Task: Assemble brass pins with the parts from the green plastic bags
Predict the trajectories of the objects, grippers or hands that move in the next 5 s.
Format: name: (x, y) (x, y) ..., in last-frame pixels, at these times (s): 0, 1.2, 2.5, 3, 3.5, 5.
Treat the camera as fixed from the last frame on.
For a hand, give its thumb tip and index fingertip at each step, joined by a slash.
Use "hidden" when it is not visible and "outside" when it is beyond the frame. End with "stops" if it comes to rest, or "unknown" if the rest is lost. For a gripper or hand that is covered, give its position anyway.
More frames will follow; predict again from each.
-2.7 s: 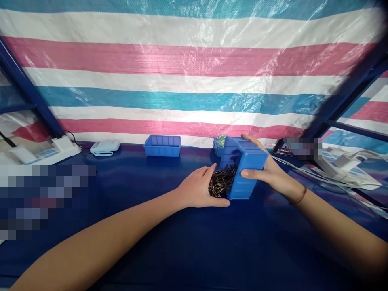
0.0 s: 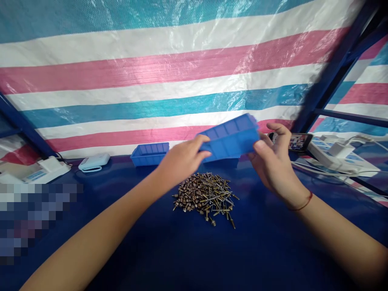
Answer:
blue plastic bin: (229, 138) (186, 148) (187, 148) (187, 148) (187, 148) (182, 150)
left hand: (207, 152)/(208, 140) (180, 157)/(179, 145) (172, 158)/(170, 142) (172, 160)/(170, 145) (179, 154)/(177, 146) (155, 157)/(153, 155)
right hand: (253, 141)/(267, 127) (244, 144)/(249, 138) (230, 154)/(233, 145) (228, 156)/(231, 146) (230, 155)/(233, 145) (188, 152)/(185, 152)

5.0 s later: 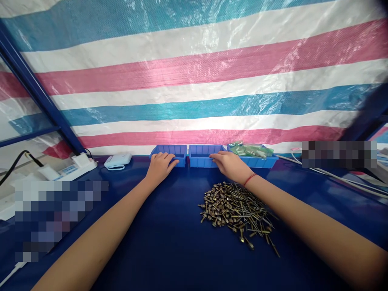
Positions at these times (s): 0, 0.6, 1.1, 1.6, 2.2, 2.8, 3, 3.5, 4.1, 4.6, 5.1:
pile of brass pins: (236, 210) (236, 210) (236, 210) (236, 210) (236, 210) (226, 210) (227, 208) (235, 220) (229, 207) (231, 214) (226, 204)
left hand: (177, 161)/(174, 159) (178, 161)/(175, 158) (179, 162)/(176, 157) (179, 162)/(176, 157) (179, 162)/(177, 158) (228, 233)/(225, 184) (225, 213)/(225, 194) (229, 268)/(236, 197) (220, 210)/(230, 201) (223, 245)/(228, 193) (224, 215)/(229, 193)
right hand: (214, 159)/(210, 158) (213, 160)/(207, 159) (245, 160)/(241, 158) (232, 164)/(232, 154) (223, 160)/(222, 159) (231, 236)/(219, 180) (224, 218)/(216, 187) (265, 275)/(223, 188) (234, 211)/(226, 196) (275, 271)/(228, 187) (231, 215)/(224, 184)

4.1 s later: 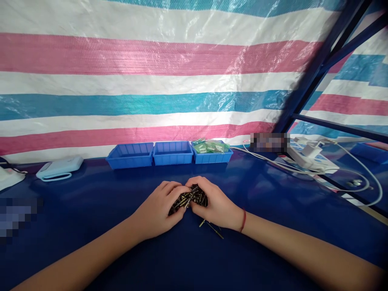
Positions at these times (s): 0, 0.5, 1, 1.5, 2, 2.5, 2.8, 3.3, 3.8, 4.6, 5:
pile of brass pins: (190, 200) (192, 207) (188, 198) (188, 204) (190, 208) (175, 213) (169, 205) (170, 208) (178, 207) (184, 208) (180, 208)
left hand: (182, 205)/(191, 195) (183, 239)/(190, 187) (185, 209)/(191, 187) (172, 224)/(173, 180) (181, 252)/(178, 188) (171, 198)/(169, 170) (165, 189)/(163, 167) (164, 188)/(167, 172) (148, 171)/(161, 168) (170, 231)/(172, 182) (180, 242)/(180, 186)
right hand: (194, 203)/(186, 190) (224, 250)/(189, 181) (192, 208)/(186, 179) (186, 184)/(183, 170) (214, 244)/(192, 185) (165, 249)/(165, 184) (163, 220)/(158, 204) (169, 203)/(159, 204) (145, 290)/(139, 244) (204, 255)/(191, 184) (186, 229)/(178, 172)

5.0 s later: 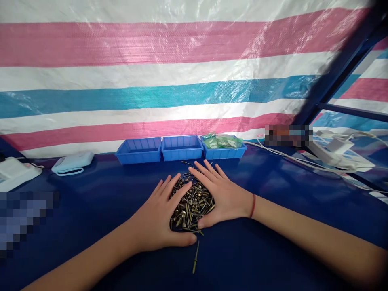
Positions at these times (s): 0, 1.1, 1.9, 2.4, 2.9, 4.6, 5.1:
blue plastic bin: (224, 148) (224, 148) (224, 148) (225, 148) (239, 151) (219, 144) (223, 145)
pile of brass pins: (192, 206) (194, 195) stops
bunch of green plastic bags: (222, 141) (222, 141) (222, 141) (224, 142) (237, 146) (184, 211) (184, 211)
left hand: (194, 243)/(191, 184) (187, 208)/(185, 181) (188, 218)/(180, 178) (188, 218)/(184, 180) (188, 218)/(181, 176) (160, 158)/(164, 147) (164, 176)/(168, 157)
right hand: (199, 228)/(189, 168) (204, 177)/(197, 175) (237, 140)/(238, 137) (240, 141)/(241, 142) (258, 120)/(259, 128) (234, 140)/(237, 139) (228, 142)/(231, 133)

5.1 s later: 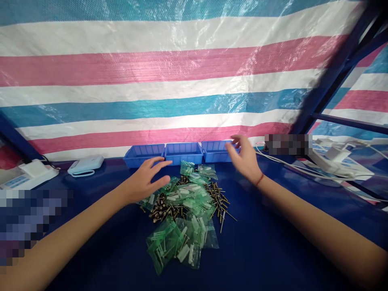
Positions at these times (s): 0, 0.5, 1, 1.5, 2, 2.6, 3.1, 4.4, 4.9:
pile of brass pins: (187, 204) (186, 207) (191, 204) (199, 206) (199, 206) (185, 200) (190, 208) stops
bunch of green plastic bags: (184, 212) (189, 209) (185, 205) (192, 205) (190, 202) (184, 199) (189, 203) (186, 215) (186, 215)
left hand: (166, 178)/(170, 162) (186, 221)/(186, 181) (162, 185)/(169, 169) (173, 197)/(179, 184) (187, 235)/(193, 199) (166, 181)/(168, 178) (170, 184)/(169, 174) (158, 159)/(159, 151) (161, 161)/(163, 151)
right hand: (225, 149)/(228, 141) (195, 219)/(187, 181) (206, 185)/(195, 178) (232, 204)/(238, 204) (222, 191)/(220, 191) (200, 192)/(194, 179) (203, 182)/(206, 180) (192, 161)/(190, 157) (200, 155)/(198, 147)

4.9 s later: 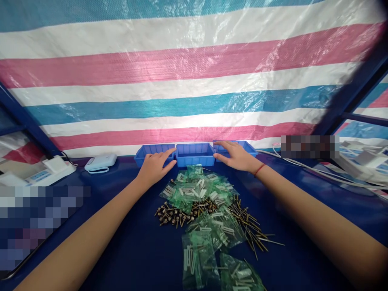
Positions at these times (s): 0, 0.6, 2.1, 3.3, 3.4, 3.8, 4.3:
single brass pin: hidden hidden (217, 194) (220, 198) (218, 200) (165, 152) hidden
left hand: (175, 161)/(176, 151) (178, 162)/(181, 154) (207, 185)/(208, 194) (208, 197)/(210, 192) (210, 200)/(211, 193) (170, 153)/(169, 145) (185, 195)/(185, 198)
right hand: (215, 156)/(211, 148) (219, 156)/(217, 152) (215, 199)/(211, 194) (218, 196)/(213, 198) (217, 196)/(213, 198) (216, 194)/(213, 181) (206, 215)/(194, 216)

